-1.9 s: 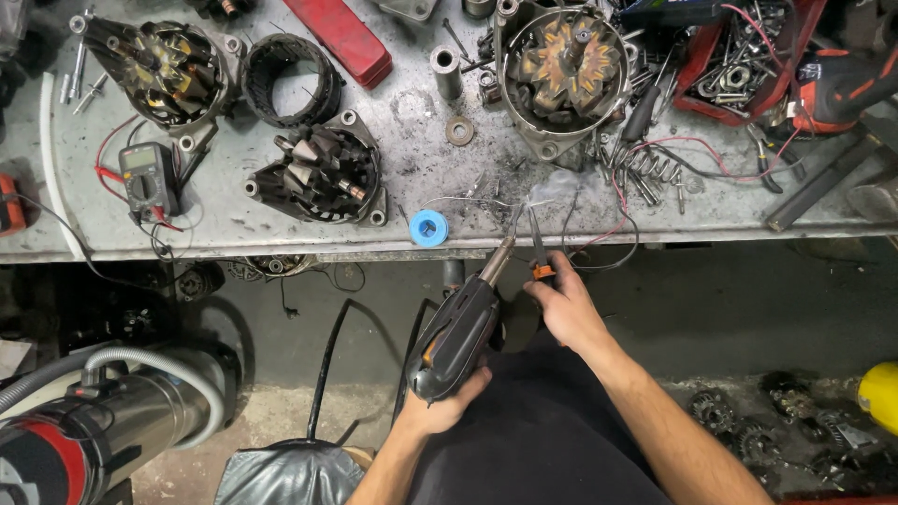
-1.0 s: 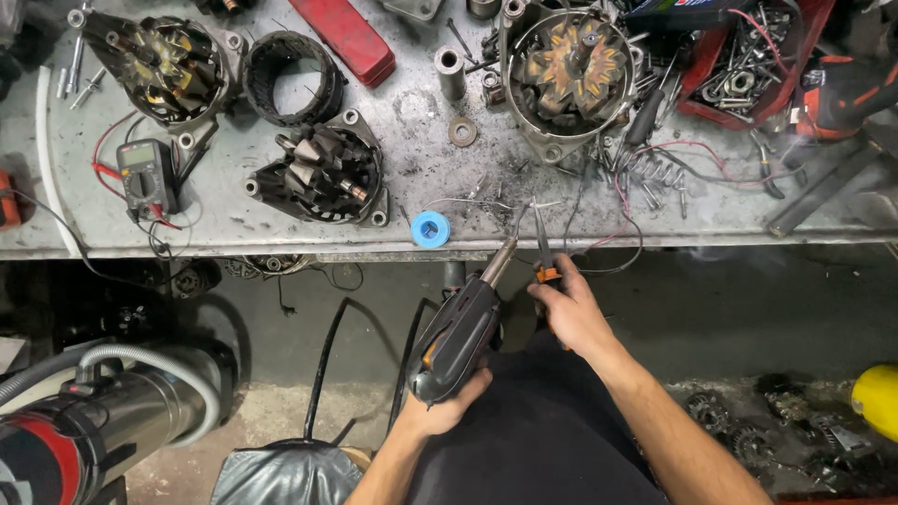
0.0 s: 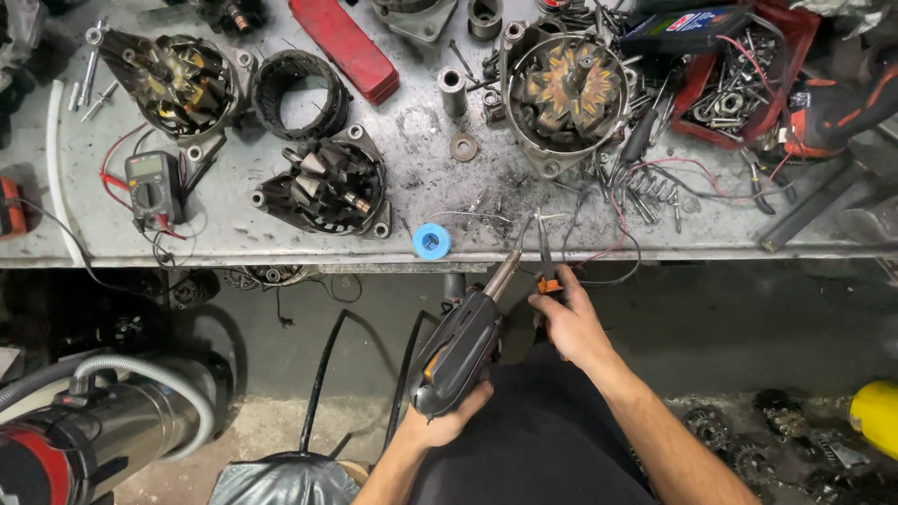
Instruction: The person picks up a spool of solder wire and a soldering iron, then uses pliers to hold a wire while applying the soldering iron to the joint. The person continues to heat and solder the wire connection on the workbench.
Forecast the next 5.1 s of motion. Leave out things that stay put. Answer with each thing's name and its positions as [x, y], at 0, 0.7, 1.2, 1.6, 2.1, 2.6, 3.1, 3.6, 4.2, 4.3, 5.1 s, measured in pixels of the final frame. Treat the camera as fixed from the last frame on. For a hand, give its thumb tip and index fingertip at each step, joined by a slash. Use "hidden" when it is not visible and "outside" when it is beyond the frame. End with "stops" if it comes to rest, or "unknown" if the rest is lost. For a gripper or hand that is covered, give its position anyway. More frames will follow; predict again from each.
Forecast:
left hand: [486, 390]/[488, 346] [486, 389]/[489, 352] [487, 388]/[487, 371] [487, 391]/[488, 357] [489, 391]/[490, 364] [488, 391]/[489, 355] [487, 390]/[488, 358] [487, 389]/[487, 359] [487, 387]/[489, 359] [487, 388]/[488, 354] [486, 384]/[486, 362]

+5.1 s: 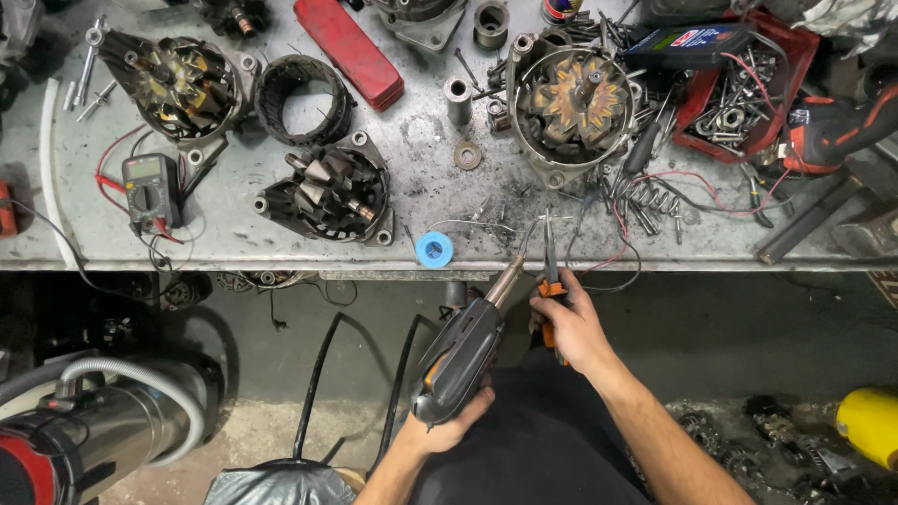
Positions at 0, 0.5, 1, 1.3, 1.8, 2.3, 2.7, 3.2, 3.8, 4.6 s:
black soldering gun: [463, 353] [457, 355] [463, 351] [464, 353] [461, 354] [461, 362] [461, 366] [460, 371] stops
left hand: [488, 393]/[489, 371] [485, 394]/[483, 360] [489, 394]/[488, 369] [488, 395]/[489, 367] [488, 396]/[488, 361] [485, 405]/[490, 367] [486, 409]/[491, 371] stops

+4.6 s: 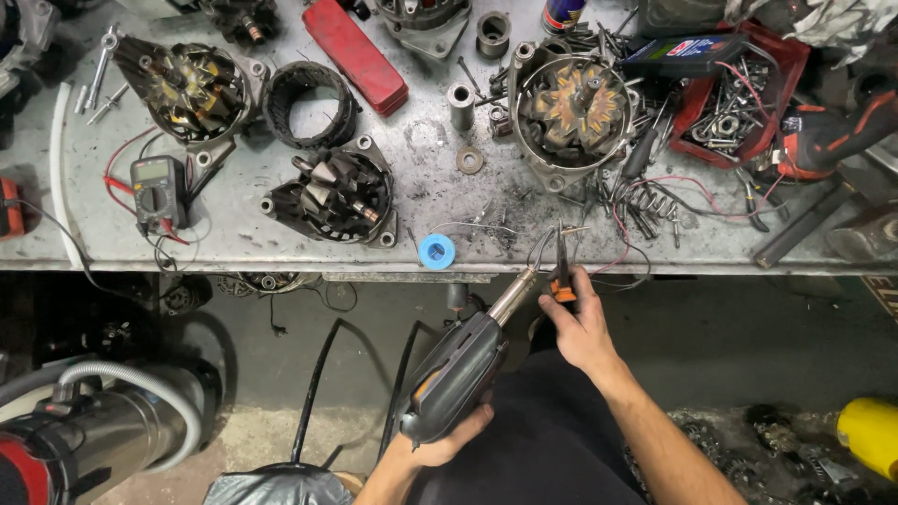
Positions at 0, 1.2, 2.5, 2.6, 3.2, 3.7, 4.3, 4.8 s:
black soldering gun: [459, 370] [486, 385] [459, 359] [462, 356] [465, 346] stops
short piece of wire: [571, 230] [571, 227] [563, 231] [561, 229] [560, 230] [554, 234] stops
left hand: [486, 413]/[491, 373] [495, 410]/[491, 381] [481, 403]/[481, 380] [483, 400]/[483, 377] [485, 392]/[487, 363] stops
right hand: [544, 300]/[548, 277] [546, 302]/[546, 282] [544, 306]/[542, 289] [543, 303]/[541, 288] [542, 304]/[541, 286] [540, 308]/[539, 294] [537, 307]/[533, 290] [536, 307]/[533, 288]

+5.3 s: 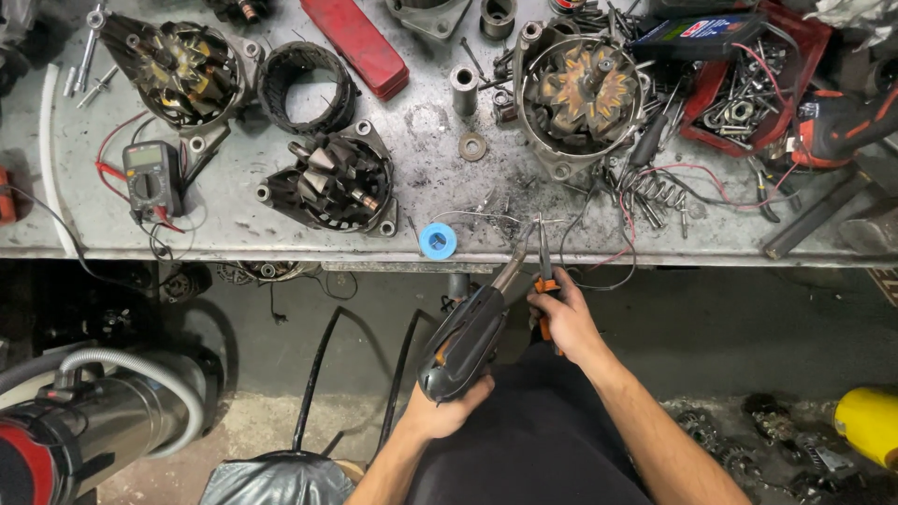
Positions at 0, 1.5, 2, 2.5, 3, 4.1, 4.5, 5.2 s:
short piece of wire: [549, 220] [552, 222] [553, 223] [560, 224] stops

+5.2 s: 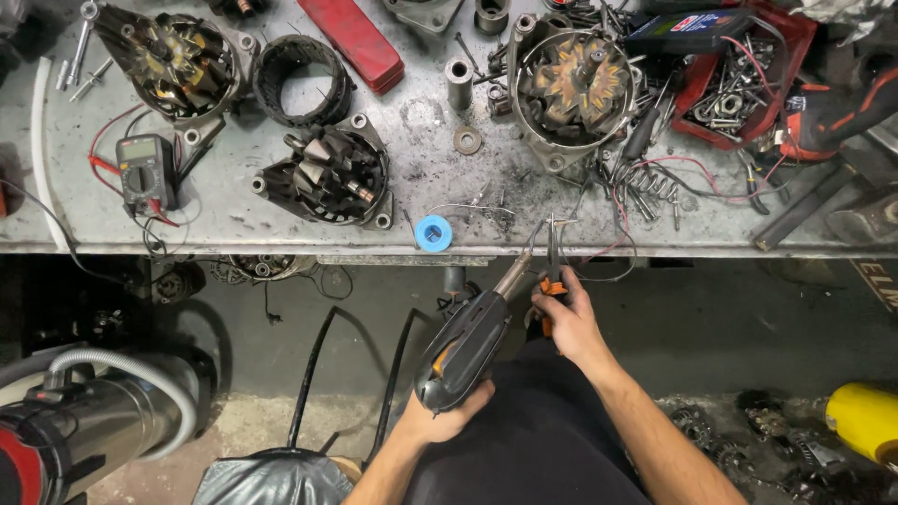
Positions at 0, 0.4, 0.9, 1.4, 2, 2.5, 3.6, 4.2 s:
black soldering gun: [467, 345] [467, 345] [473, 356] [492, 365] [492, 363] [482, 360] stops
left hand: [487, 387]/[488, 361] [487, 388]/[490, 356] [489, 395]/[489, 383] [496, 398]/[495, 368] [497, 392]/[495, 364] [491, 403]/[488, 364] [487, 402]/[487, 373] [488, 399]/[488, 372]

